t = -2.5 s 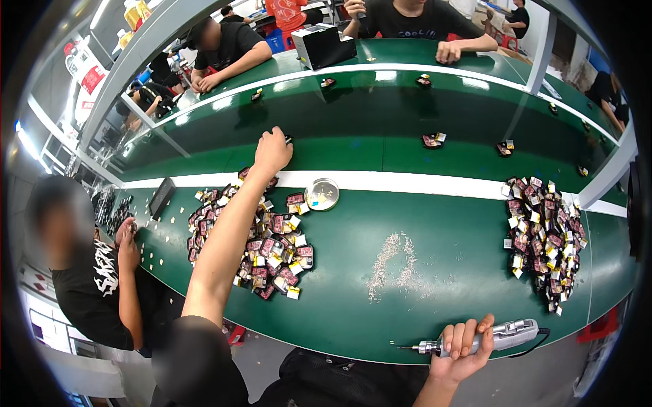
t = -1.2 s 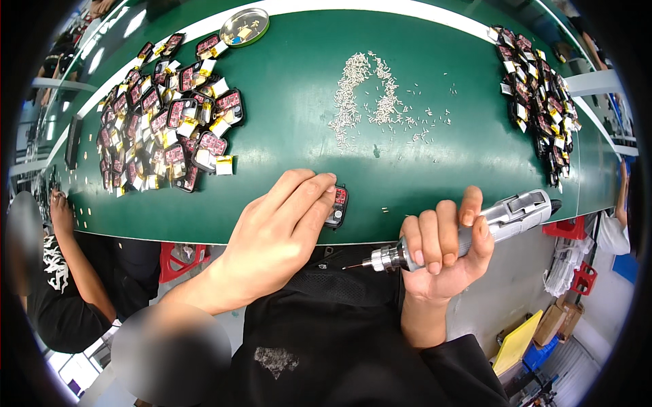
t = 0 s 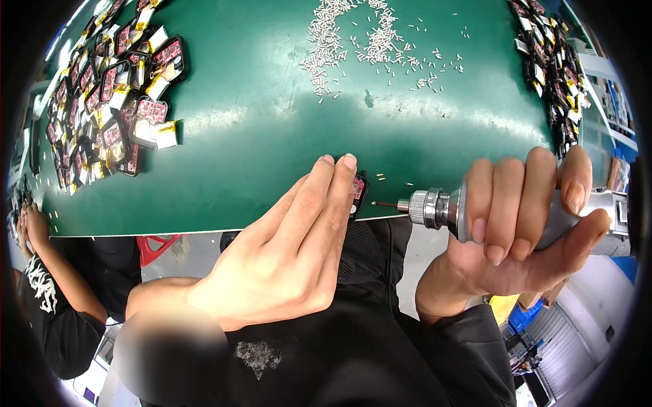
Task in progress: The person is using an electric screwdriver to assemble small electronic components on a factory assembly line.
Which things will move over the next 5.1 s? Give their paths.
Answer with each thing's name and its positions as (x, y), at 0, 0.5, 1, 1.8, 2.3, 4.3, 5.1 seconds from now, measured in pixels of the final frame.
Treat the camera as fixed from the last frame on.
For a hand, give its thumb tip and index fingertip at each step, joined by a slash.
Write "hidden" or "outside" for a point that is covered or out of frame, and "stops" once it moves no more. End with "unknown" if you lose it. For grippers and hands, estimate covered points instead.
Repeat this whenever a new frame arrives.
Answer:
silver electric screwdriver: (525, 217) (501, 190) (497, 189) (497, 219) (497, 210) (565, 189) (535, 176)
left hand: (307, 231)/(331, 189) (312, 217)/(330, 188) (311, 220)/(331, 186) (315, 230)/(338, 186) (311, 227)/(336, 183) (330, 225)/(337, 188) (262, 82)/(277, 48)
right hand: (610, 223)/(577, 208) (598, 181)/(554, 167) (604, 182)/(559, 173) (598, 250)/(574, 212) (593, 221)/(564, 187) (538, 214)/(500, 167) (545, 160)/(532, 160)

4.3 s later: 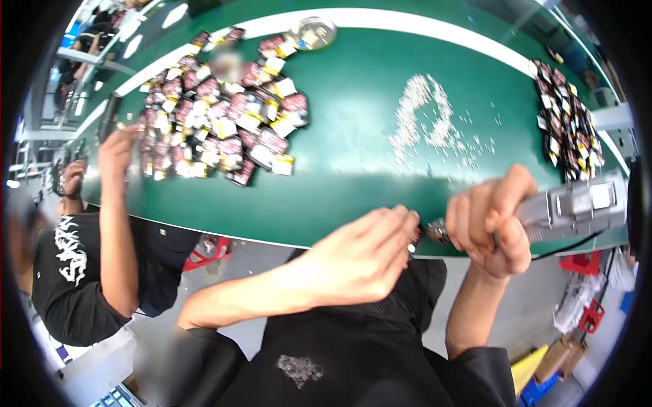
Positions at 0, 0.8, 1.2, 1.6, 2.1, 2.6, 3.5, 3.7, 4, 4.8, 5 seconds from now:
silver electric screwdriver: (535, 217) (544, 229) (542, 232) (539, 232) (542, 238) (540, 246) (542, 233) (537, 236) (534, 232) (533, 230) (531, 235)
black and pink electronic component: hidden outside outside outside outside outside outside outside (224, 2) (395, 136) (388, 172)
tiny silver screw: hidden hidden hidden (393, 138) (400, 180) (426, 241) (444, 229) (448, 230) (432, 229) (442, 236) (438, 240)
left hand: (393, 259)/(404, 231) (364, 146)/(381, 126) (368, 133)/(376, 128) (380, 135)/(385, 130) (387, 177)/(391, 172) (419, 232)/(423, 238) (355, 155)/(363, 136) (226, 47)/(231, 36) (225, 15)/(210, 8) (344, 143)/(379, 122) (348, 184)/(379, 161)
right hand: (518, 228)/(503, 211) (553, 215)/(542, 216) (553, 221)/(543, 221) (552, 218)/(545, 218) (560, 220)/(553, 219) (589, 231)/(577, 223) (580, 224)/(569, 219) (554, 219)/(547, 218) (544, 216)/(536, 216) (547, 214)/(539, 214) (549, 220)/(543, 220)

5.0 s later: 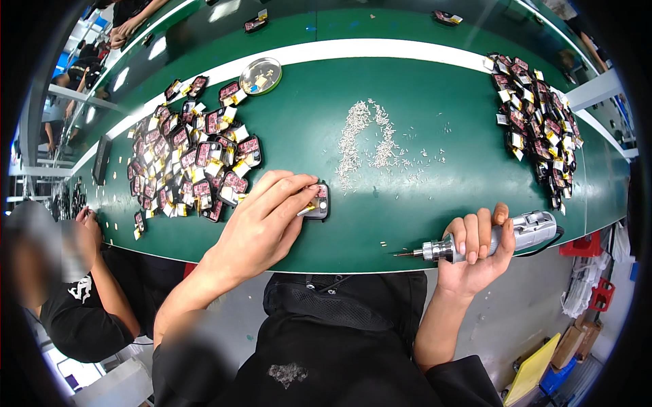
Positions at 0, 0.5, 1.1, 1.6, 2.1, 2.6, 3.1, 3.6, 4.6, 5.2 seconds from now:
silver electric screwdriver: (491, 239) (426, 267) (463, 268) (433, 227) (417, 221) (488, 247) (485, 235) (488, 237) (474, 260) (484, 228)
black and pink electronic component: (316, 201) (346, 229) (357, 248) (358, 248) (357, 246) (303, 236) hidden hidden hidden hidden
tiny silver screw: (391, 254) (316, 296) hidden hidden hidden hidden hidden hidden hidden hidden
tiny silver screw: hidden hidden hidden hidden hidden hidden hidden hidden (361, 268) (373, 242)
left hand: (299, 212)/(319, 190) (328, 234)/(340, 215) (332, 270)/(345, 243) (333, 270)/(347, 243) (330, 269)/(346, 242) (287, 247)/(295, 215) (292, 168)/(299, 144) (308, 170)/(311, 169) (359, 265)/(359, 274) (230, 150)/(231, 127)
right hand: (511, 220)/(503, 222) (416, 254)/(410, 249) (514, 268)/(478, 260) (496, 208)/(444, 209) (427, 206)/(413, 209) (503, 257)/(485, 231) (495, 222)/(479, 223) (495, 226)/(481, 227) (537, 235)/(517, 236) (509, 206)/(497, 207)

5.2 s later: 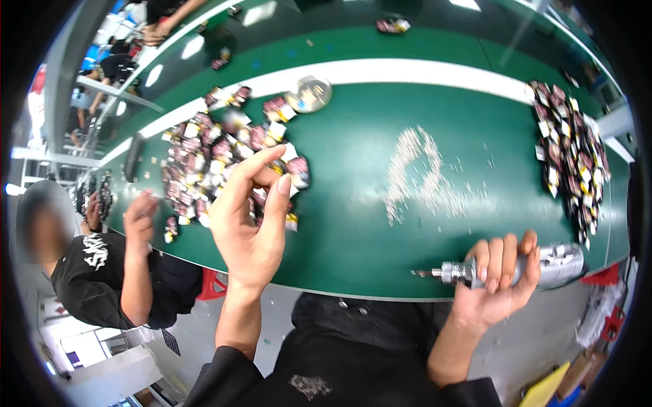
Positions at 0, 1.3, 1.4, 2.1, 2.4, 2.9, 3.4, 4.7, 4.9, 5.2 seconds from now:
silver electric screwdriver: (517, 268) (497, 280) (493, 282) (439, 306) (478, 305) (465, 275) (454, 278) (520, 278) stops
black and pink electronic component: (221, 59) (372, 250) (372, 251) (389, 277) (386, 281) (386, 280) (387, 280) hidden hidden hidden
tiny silver screw: (414, 273) (385, 299) (388, 303) hidden hidden hidden hidden hidden hidden hidden
left hand: (280, 173)/(281, 149) (348, 262)/(369, 237) (348, 263)/(370, 239) (367, 293)/(380, 268) (360, 296)/(378, 272) (365, 290)/(381, 271) (365, 291)/(381, 271) (369, 203)/(382, 191) (370, 194)/(379, 189) (372, 195)/(380, 187)
right hand: (542, 248)/(532, 249) (513, 262)/(502, 265) (508, 265)/(496, 268) (407, 303)/(407, 299) (504, 305)/(483, 301) (518, 259)/(478, 264) (486, 270)/(459, 278) (534, 263)/(521, 266) stops

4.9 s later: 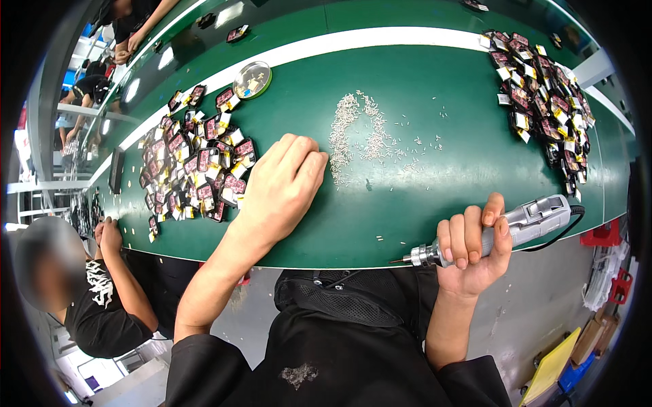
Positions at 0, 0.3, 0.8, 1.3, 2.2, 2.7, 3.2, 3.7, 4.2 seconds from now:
silver electric screwdriver: (494, 234) (493, 235) (494, 238) (483, 243) (454, 255) (468, 248) (482, 226) (474, 221) (472, 225)
black and pink electronic component: (237, 34) (237, 34) (237, 34) (237, 34) (237, 34) (237, 34) (237, 34) (181, 54) (320, 208)
tiny silver screw: hidden hidden hidden (339, 230) (347, 260) (363, 251) (366, 244) (359, 246) (357, 247)
left hand: (317, 163)/(321, 156) (319, 163)/(321, 153) (309, 152)/(310, 145) (328, 230)/(326, 224) (343, 256)/(347, 264) (355, 243)/(360, 239) (179, 89)/(177, 63) (195, 64)/(190, 57) (292, 219)/(321, 189)
right hand: (505, 216)/(490, 221) (507, 216)/(491, 221) (509, 219)/(492, 224) (526, 220)/(506, 224) (531, 234)/(508, 234) (533, 226)/(509, 222) (492, 204)/(479, 209) (478, 204)/(464, 210) (484, 205)/(468, 207)

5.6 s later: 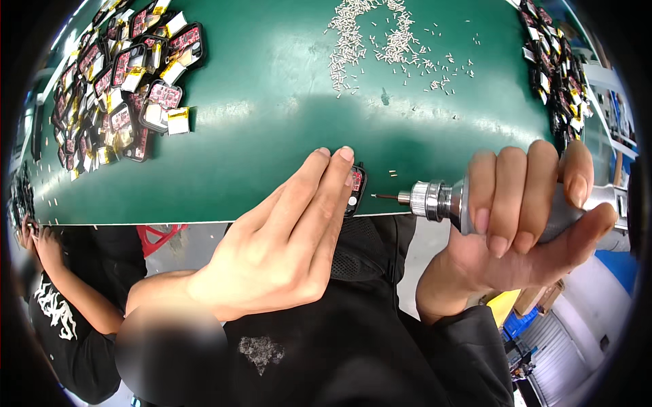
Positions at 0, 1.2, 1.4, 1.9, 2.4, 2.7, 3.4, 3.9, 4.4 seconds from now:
silver electric screwdriver: (520, 207) (574, 204) (549, 184) (529, 186) (532, 192) (543, 209) (537, 222) (539, 182) (518, 169)
black and pink electronic component: (354, 190) (288, 160) (98, 44) hidden hidden hidden hidden hidden hidden
tiny silver screw: hidden hidden hidden hidden hidden (360, 183) (384, 209) (402, 178) (388, 180)
left hand: (307, 212)/(330, 179) (249, 183)/(262, 132) (102, 81)/(99, 34) (301, 49)/(320, 21) (291, 70)/(290, 63) (358, 172)/(358, 183) (376, 201)/(372, 206) (225, 66)/(240, 35) outside
right hand: (613, 219)/(582, 200) (594, 210)/(571, 181) (569, 174)/(553, 171) (541, 175)/(528, 175) (541, 181)/(531, 181) (583, 196)/(575, 196) (596, 212)/(583, 206) (558, 163)/(549, 163) (524, 149)/(513, 152)

